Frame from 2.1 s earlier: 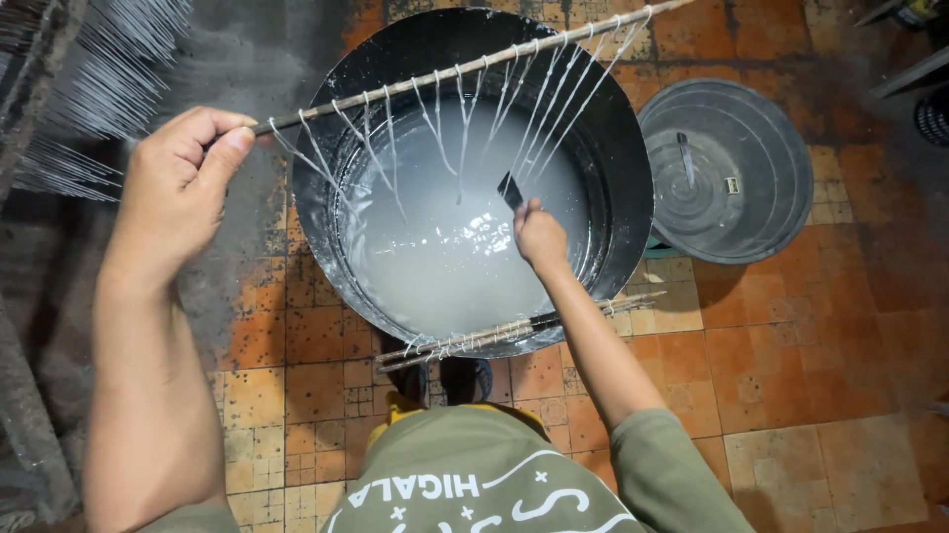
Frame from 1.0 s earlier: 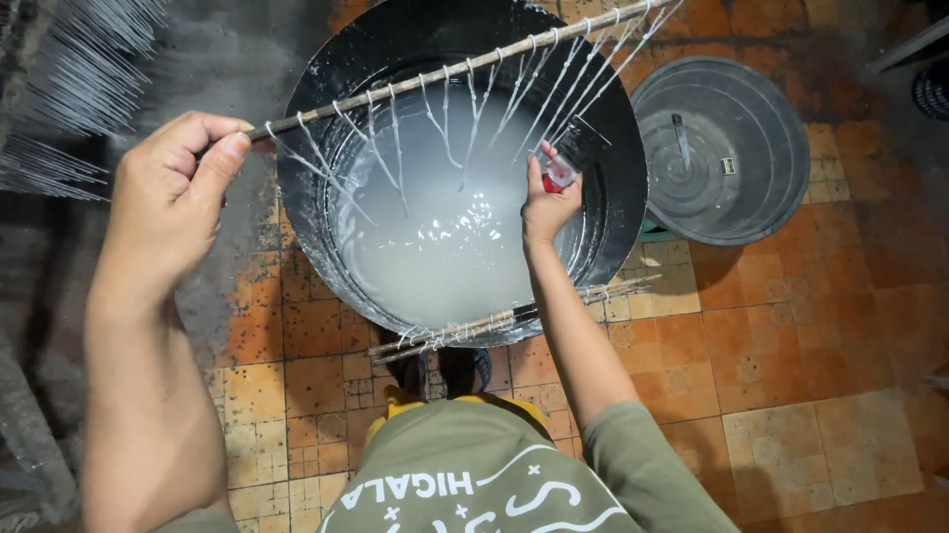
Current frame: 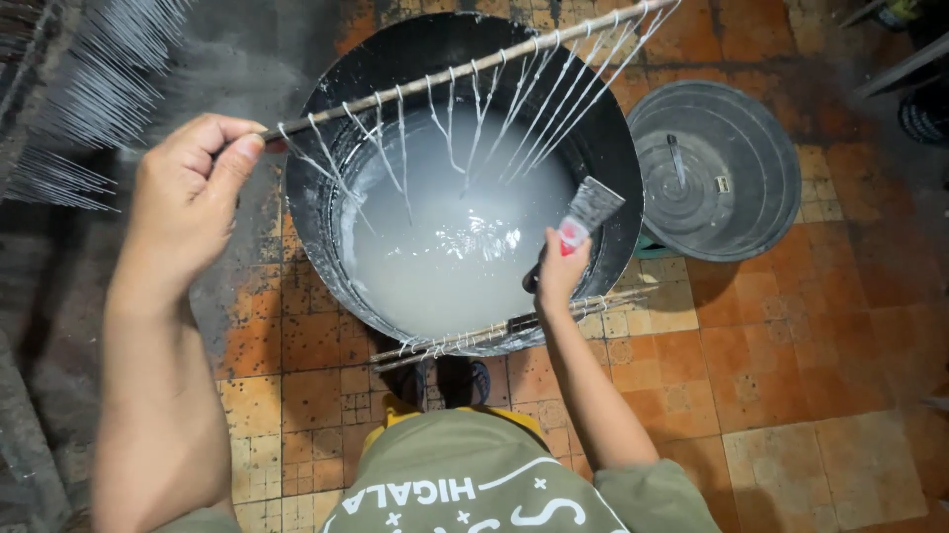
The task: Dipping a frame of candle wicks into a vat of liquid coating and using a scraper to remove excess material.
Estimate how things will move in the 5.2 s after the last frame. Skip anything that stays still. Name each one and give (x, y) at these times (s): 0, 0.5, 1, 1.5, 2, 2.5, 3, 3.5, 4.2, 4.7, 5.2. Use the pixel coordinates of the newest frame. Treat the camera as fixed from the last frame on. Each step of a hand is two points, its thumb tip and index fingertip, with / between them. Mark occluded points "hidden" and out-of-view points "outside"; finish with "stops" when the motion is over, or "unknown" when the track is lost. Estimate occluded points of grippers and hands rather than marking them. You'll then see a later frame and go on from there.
wooden rod with hanging candle wicks: (472, 67) (477, 88) (472, 90) (477, 96) (479, 98) (504, 109) (507, 107) (531, 113) (523, 107) (537, 111) (539, 104)
red-handled metal scraper: (575, 230) (536, 162) (490, 227) (525, 219) (485, 252) (487, 211) (486, 276) (536, 179) (492, 272) (498, 192) (471, 264)
left hand: (255, 139)/(267, 141) (264, 159)/(276, 166) (261, 160)/(272, 162) (270, 169)/(282, 175) (280, 170)/(293, 177) (287, 175)/(310, 180) (289, 172)/(312, 180) (302, 189)/(319, 194) (299, 174)/(320, 181) (316, 186)/(334, 191) (316, 176)/(335, 183)
right hand: (545, 233)/(557, 231) (522, 173)/(537, 170) (488, 237)/(504, 239) (517, 239)/(527, 249) (488, 263)/(500, 262) (481, 233)/(495, 226) (484, 287)/(500, 283) (523, 202)/(540, 202) (492, 284)/(507, 284) (490, 214)/(504, 214) (476, 279)/(487, 280)

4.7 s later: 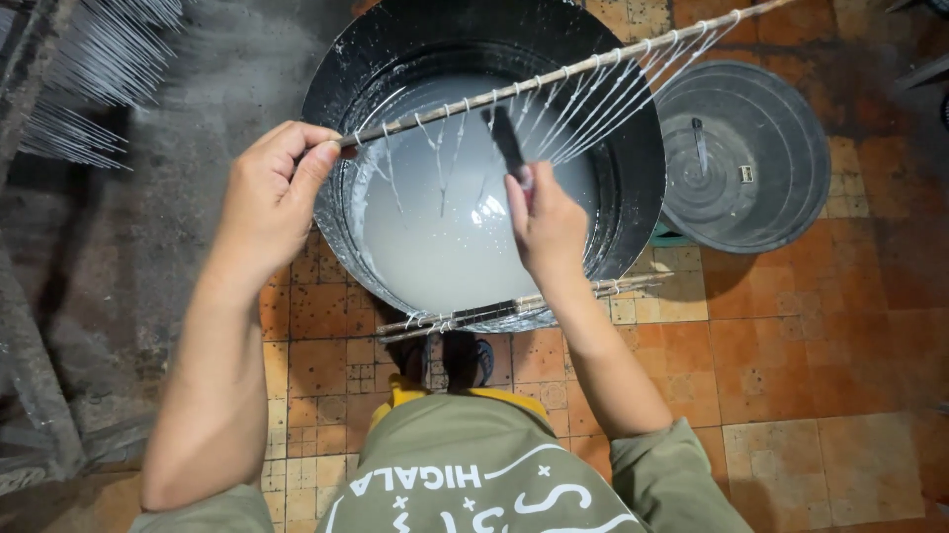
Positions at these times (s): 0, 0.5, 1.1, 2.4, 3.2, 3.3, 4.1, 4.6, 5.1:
wooden rod with hanging candle wicks: (564, 73) (568, 63) (576, 88) (528, 18) (548, 40) (553, 38) (597, 53) (583, 38) (583, 42)
red-handled metal scraper: (516, 163) (482, 240) (698, 94) (526, 252) (461, 225) (461, 235) (465, 198) (466, 256) (446, 181)
left hand: (327, 143)/(345, 150) (328, 130)/(347, 141) (340, 148)/(355, 159) (298, 95)/(316, 108) (323, 113)/(334, 131) (327, 112)/(336, 130) (365, 127)/(383, 141) (362, 118)/(377, 132) (364, 126)/(375, 140)
right hand: (505, 185)/(521, 187) (487, 256)/(497, 257) (643, 104)/(650, 90) (524, 257)/(539, 268) (462, 240)/(478, 242) (463, 253)/(482, 252) (459, 223)/(482, 227) (465, 264)/(483, 269) (443, 208)/(460, 211)

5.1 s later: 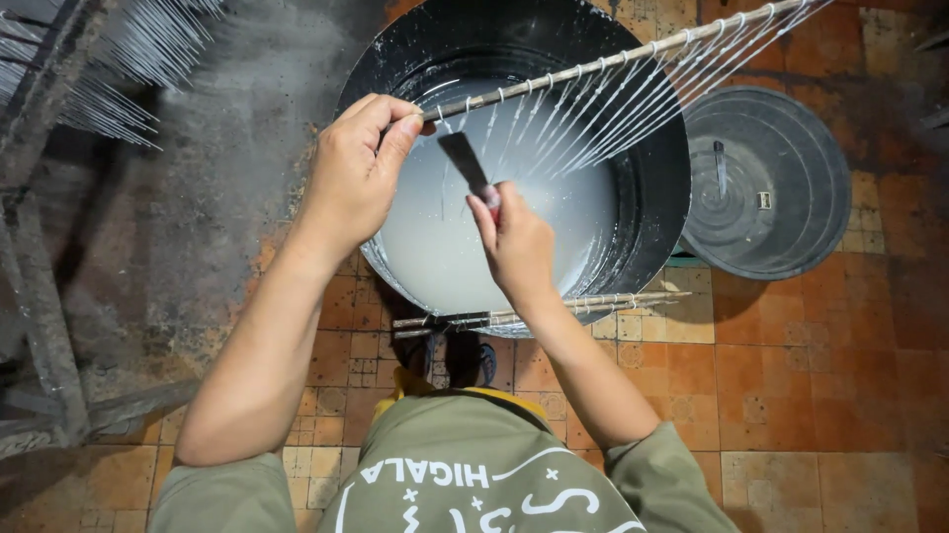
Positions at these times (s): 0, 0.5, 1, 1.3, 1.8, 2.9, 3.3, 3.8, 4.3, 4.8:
wooden rod with hanging candle wicks: (635, 55) (646, 63) (635, 65) (625, 62) (621, 82) (598, 65) (594, 60) (604, 76) (639, 107) (632, 98)
red-handled metal scraper: (477, 181) (499, 196) (459, 228) (473, 266) (572, 204) (591, 222) (585, 198) (717, 197) (778, 144) (833, 156)
left hand: (413, 120)/(421, 134) (416, 124)/(426, 137) (416, 124)/(424, 138) (412, 117)/(417, 133) (397, 138)/(405, 151) (375, 127)/(386, 142) (376, 122)/(384, 138) (384, 128)/(393, 143) (394, 149)/(401, 158) (378, 143)/(391, 152)
right hand: (473, 207)/(488, 211) (486, 215)/(502, 213) (460, 244)/(477, 247) (472, 271)/(491, 273) (549, 221)/(549, 219) (576, 238)/(583, 249) (574, 211)/(586, 222) (673, 205)/(687, 197) (718, 145)/(719, 146) (769, 152)/(773, 153)

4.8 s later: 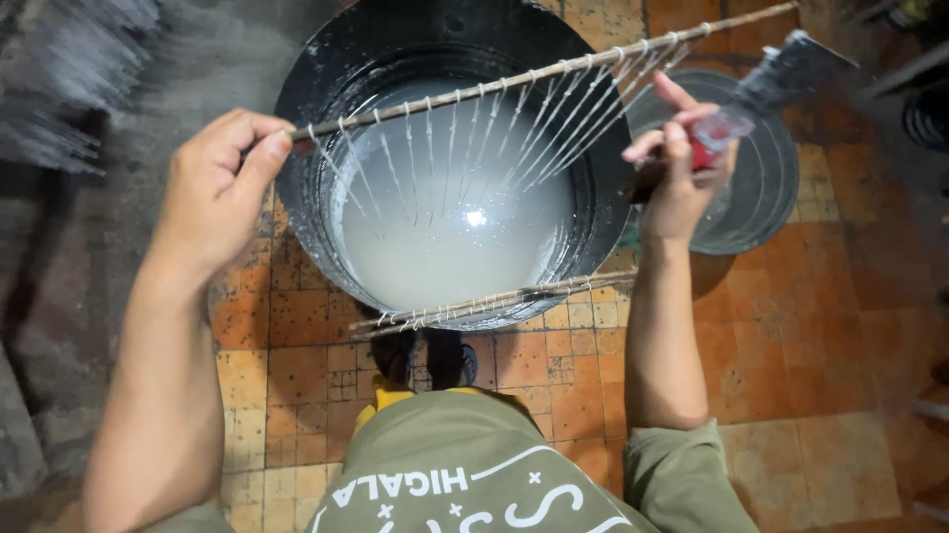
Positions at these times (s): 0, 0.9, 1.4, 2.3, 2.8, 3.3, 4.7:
wooden rod with hanging candle wicks: (534, 76) outside outside outside outside outside outside
red-handled metal scraper: (730, 118) (411, 117) outside outside outside outside outside
left hand: (281, 137)/(300, 147) outside outside outside outside outside outside
right hand: (673, 120)/(677, 121) (360, 120)/(391, 145) outside outside outside outside outside

